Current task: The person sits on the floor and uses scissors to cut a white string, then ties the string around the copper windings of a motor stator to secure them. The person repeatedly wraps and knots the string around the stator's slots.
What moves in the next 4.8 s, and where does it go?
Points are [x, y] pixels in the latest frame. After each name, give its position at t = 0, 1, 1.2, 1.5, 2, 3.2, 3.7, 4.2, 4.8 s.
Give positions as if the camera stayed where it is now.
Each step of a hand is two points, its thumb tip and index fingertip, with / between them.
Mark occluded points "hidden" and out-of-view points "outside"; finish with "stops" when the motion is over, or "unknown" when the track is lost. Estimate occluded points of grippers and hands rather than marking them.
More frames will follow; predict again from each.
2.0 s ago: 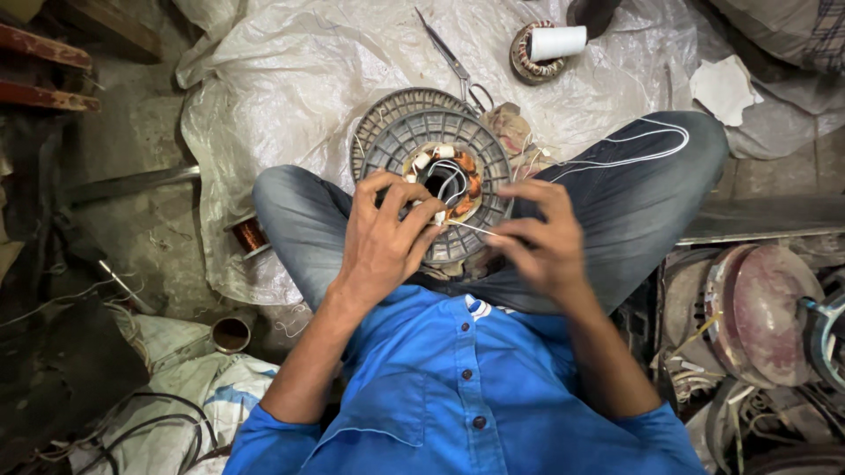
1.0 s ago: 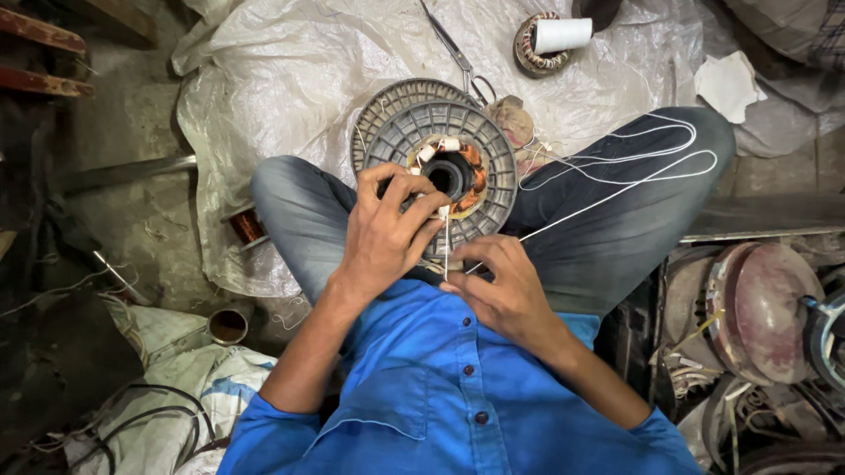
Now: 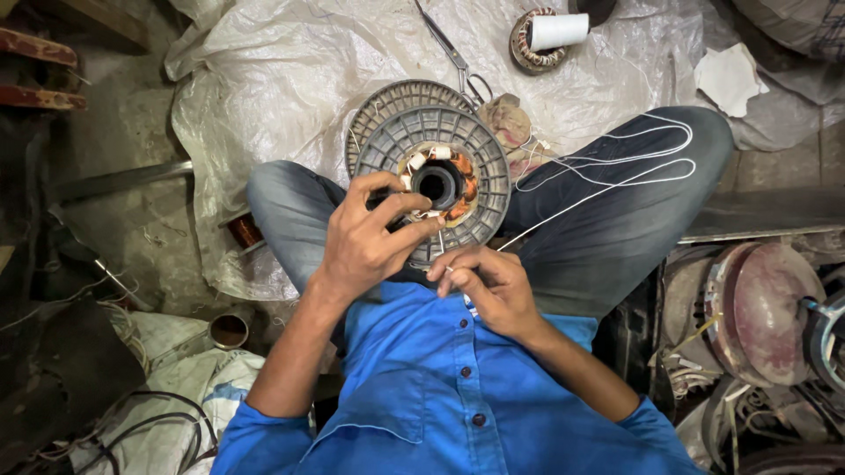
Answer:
white string: [570, 207] [556, 225] [560, 212] [586, 202] [579, 192] [579, 200] [575, 192] [581, 188] [580, 186]
left hand: [426, 232]/[437, 221] [456, 302]/[465, 289] [455, 302]/[458, 289] [463, 310]/[464, 293] [506, 287]/[505, 257] [480, 293]/[472, 284] [425, 267]/[422, 261] [457, 271]/[453, 261] [438, 254]/[432, 252]
right hand: [451, 274]/[446, 280] [553, 144]/[553, 147] [552, 124]/[549, 118] [608, 161]/[602, 146] [563, 248]/[549, 239] [474, 306]/[467, 262] [517, 244]/[522, 231] [460, 279]/[454, 246] [474, 245]/[479, 235]

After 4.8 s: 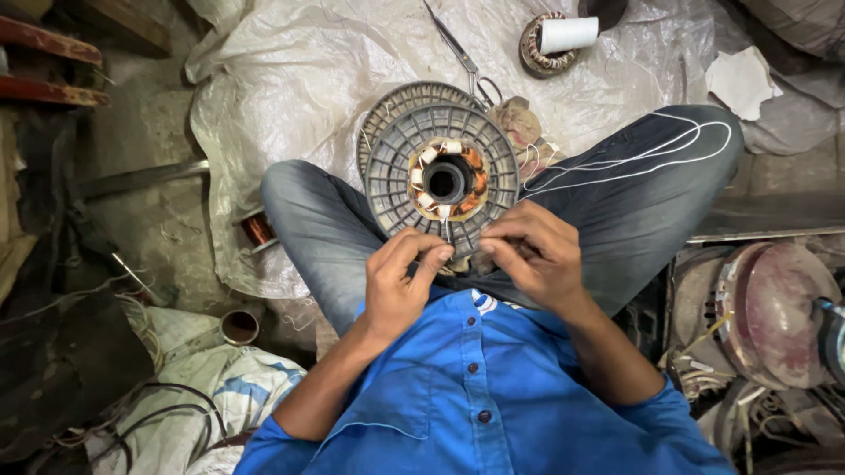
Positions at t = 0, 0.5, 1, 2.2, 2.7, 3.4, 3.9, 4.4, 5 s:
white string: [588, 182] [595, 178] [593, 175] [592, 178] [595, 179] [569, 191] [566, 243] [566, 198] [560, 175]
left hand: [446, 248]/[440, 245] [446, 234]/[423, 196] [438, 226]/[430, 192] [438, 225]/[431, 189] [455, 271]/[450, 265] [470, 316]/[488, 311] [371, 338]/[408, 357] [429, 340]/[464, 324] [418, 338]/[465, 320]
right hand: [482, 240]/[487, 229] [502, 194]/[502, 189] [487, 185]/[486, 179] [466, 191]/[466, 182] [491, 216]/[498, 200] [492, 268]/[482, 257] [577, 218]/[578, 211] unknown

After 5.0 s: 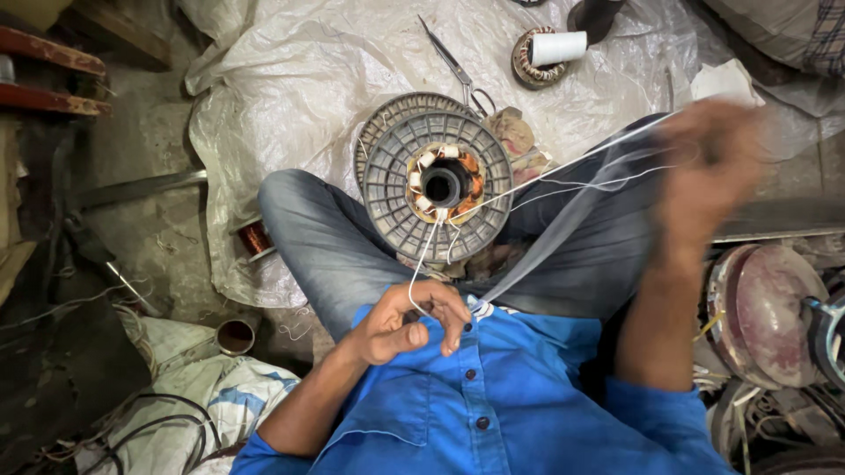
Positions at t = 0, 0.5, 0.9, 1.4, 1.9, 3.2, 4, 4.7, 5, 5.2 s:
white string: [554, 174] [500, 207] [516, 190] [519, 194] [521, 191] [499, 204] [475, 215] [475, 194] stops
left hand: [418, 334]/[463, 317] [425, 336]/[467, 317] [433, 340]/[473, 319] [427, 331]/[463, 311] [428, 323]/[454, 305] [427, 317]/[455, 315] [475, 208]/[457, 140] [439, 231]/[446, 208] [439, 229]/[450, 211] [445, 223]/[448, 206]
right hand: [685, 131]/[683, 127] [530, 208]/[541, 198] [528, 205]/[543, 172] [623, 148]/[646, 130] [717, 87]/[737, 83] [521, 207]/[540, 176] [456, 242]/[467, 230] [458, 247]/[467, 240] [460, 249]/[471, 244] [464, 248]/[474, 243]

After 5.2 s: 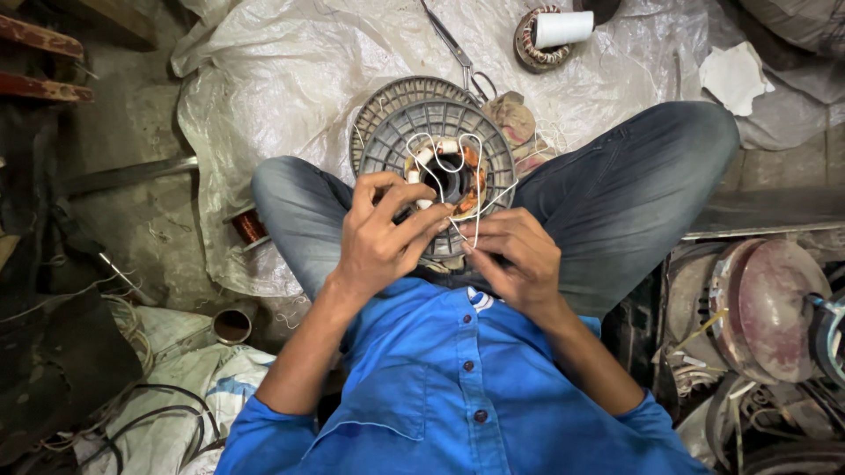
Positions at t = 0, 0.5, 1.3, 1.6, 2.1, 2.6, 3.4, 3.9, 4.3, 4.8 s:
white string: [477, 198] [466, 180] [452, 173] [460, 183] [583, 175] [580, 202] [591, 195] [600, 172] [602, 186] [596, 189]
left hand: [442, 223]/[445, 206] [440, 223]/[437, 202] [439, 225]/[445, 205] [439, 224]/[441, 196] [441, 224]/[443, 203] [441, 220]/[445, 200] [443, 220]/[447, 197] [293, 287]/[279, 286] [305, 290]/[302, 297] [282, 275]/[281, 279]
right hand: [462, 247]/[472, 243] [455, 214]/[463, 208] [460, 195]/[467, 175] [480, 221]/[496, 192] [737, 120]/[750, 121] [477, 314]/[482, 295] [453, 245]/[476, 223] [445, 235]/[453, 224] [454, 232]/[460, 228] [448, 237]/[455, 230]

